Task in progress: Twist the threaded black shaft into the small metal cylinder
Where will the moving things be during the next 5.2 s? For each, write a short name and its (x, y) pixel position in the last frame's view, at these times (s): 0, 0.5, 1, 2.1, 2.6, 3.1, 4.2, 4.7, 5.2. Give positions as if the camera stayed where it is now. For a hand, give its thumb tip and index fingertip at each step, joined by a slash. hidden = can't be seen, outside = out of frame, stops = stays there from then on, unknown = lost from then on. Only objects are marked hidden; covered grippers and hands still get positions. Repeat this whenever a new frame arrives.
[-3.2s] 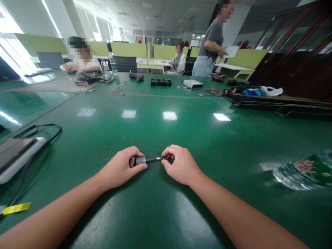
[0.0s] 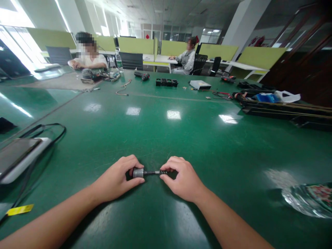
black thread-like coil spring: (164, 172) (151, 174) (151, 174) (153, 175) (154, 175) (155, 175) (163, 169) (152, 173) (152, 173)
right hand: (163, 176)/(161, 174) (161, 180)/(150, 166) (159, 176)/(150, 168) (154, 180)/(150, 173) (154, 179)/(151, 176) (157, 179)/(153, 177) (161, 172)/(160, 170) (160, 175)/(153, 167) (158, 177)/(152, 169)

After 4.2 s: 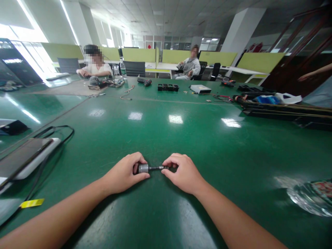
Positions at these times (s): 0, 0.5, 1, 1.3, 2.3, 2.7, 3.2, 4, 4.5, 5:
black thread-like coil spring: (165, 167) (155, 171) (155, 171) (156, 172) (157, 172) (158, 172) (171, 171) (155, 172) stops
right hand: (164, 171)/(163, 169) (163, 174)/(155, 165) (161, 175)/(155, 168) (158, 177)/(154, 171) (158, 177)/(154, 173) (158, 176)/(158, 173) (168, 174)/(168, 173) (161, 175)/(155, 166) (159, 175)/(155, 172) (157, 177)/(154, 173)

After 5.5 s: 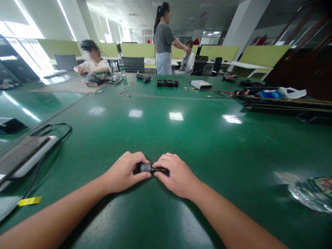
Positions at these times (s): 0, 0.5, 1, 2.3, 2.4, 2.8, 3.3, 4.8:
black thread-like coil spring: (157, 169) (157, 169) (157, 170) (163, 164) (154, 166) (154, 167) (155, 168) (158, 168)
left hand: (150, 175)/(148, 168) (150, 175)/(148, 167) (150, 175)/(148, 167) (148, 170)/(146, 164) (148, 171)/(146, 165) (148, 168)/(147, 165) (149, 173)/(146, 166) (148, 171)/(146, 166)
right hand: (155, 173)/(152, 170) (156, 173)/(154, 171) (157, 174)/(157, 171) (162, 169)/(159, 165) (162, 170)/(156, 161) (161, 170)/(155, 163) (156, 172)/(152, 168) (160, 171)/(159, 169)

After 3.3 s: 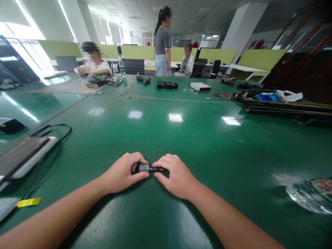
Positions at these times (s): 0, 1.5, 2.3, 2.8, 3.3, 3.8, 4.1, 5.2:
black thread-like coil spring: (155, 169) (158, 169) (171, 162) (167, 165) (154, 169) stops
right hand: (156, 174)/(151, 169) (159, 172)/(158, 171) (169, 164)/(168, 164) (165, 169)/(163, 167) (161, 173)/(152, 162) (159, 173)/(153, 164) (155, 175)/(151, 169) (157, 175)/(155, 172)

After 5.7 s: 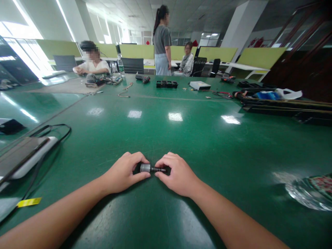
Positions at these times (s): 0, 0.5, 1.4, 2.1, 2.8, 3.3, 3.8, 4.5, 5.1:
black thread-like coil spring: (158, 169) (168, 167) (159, 168) (156, 169) (156, 170) (157, 169) (157, 170) (161, 169) (171, 166)
right hand: (158, 174)/(156, 171) (165, 171)/(163, 170) (161, 171)/(155, 167) (158, 172)/(154, 168) (156, 173)/(152, 169) (156, 173)/(152, 170) (158, 173)/(154, 171) (160, 173)/(160, 170) (169, 169)/(168, 167)

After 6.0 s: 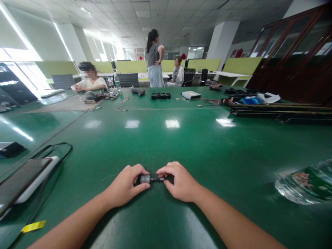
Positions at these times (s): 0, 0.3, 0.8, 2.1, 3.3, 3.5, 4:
right hand: (167, 182)/(157, 176) (160, 182)/(155, 176) (158, 183)/(154, 178) (159, 184)/(156, 181) (163, 183)/(154, 172) (162, 182)/(153, 173) (160, 182)/(154, 178)

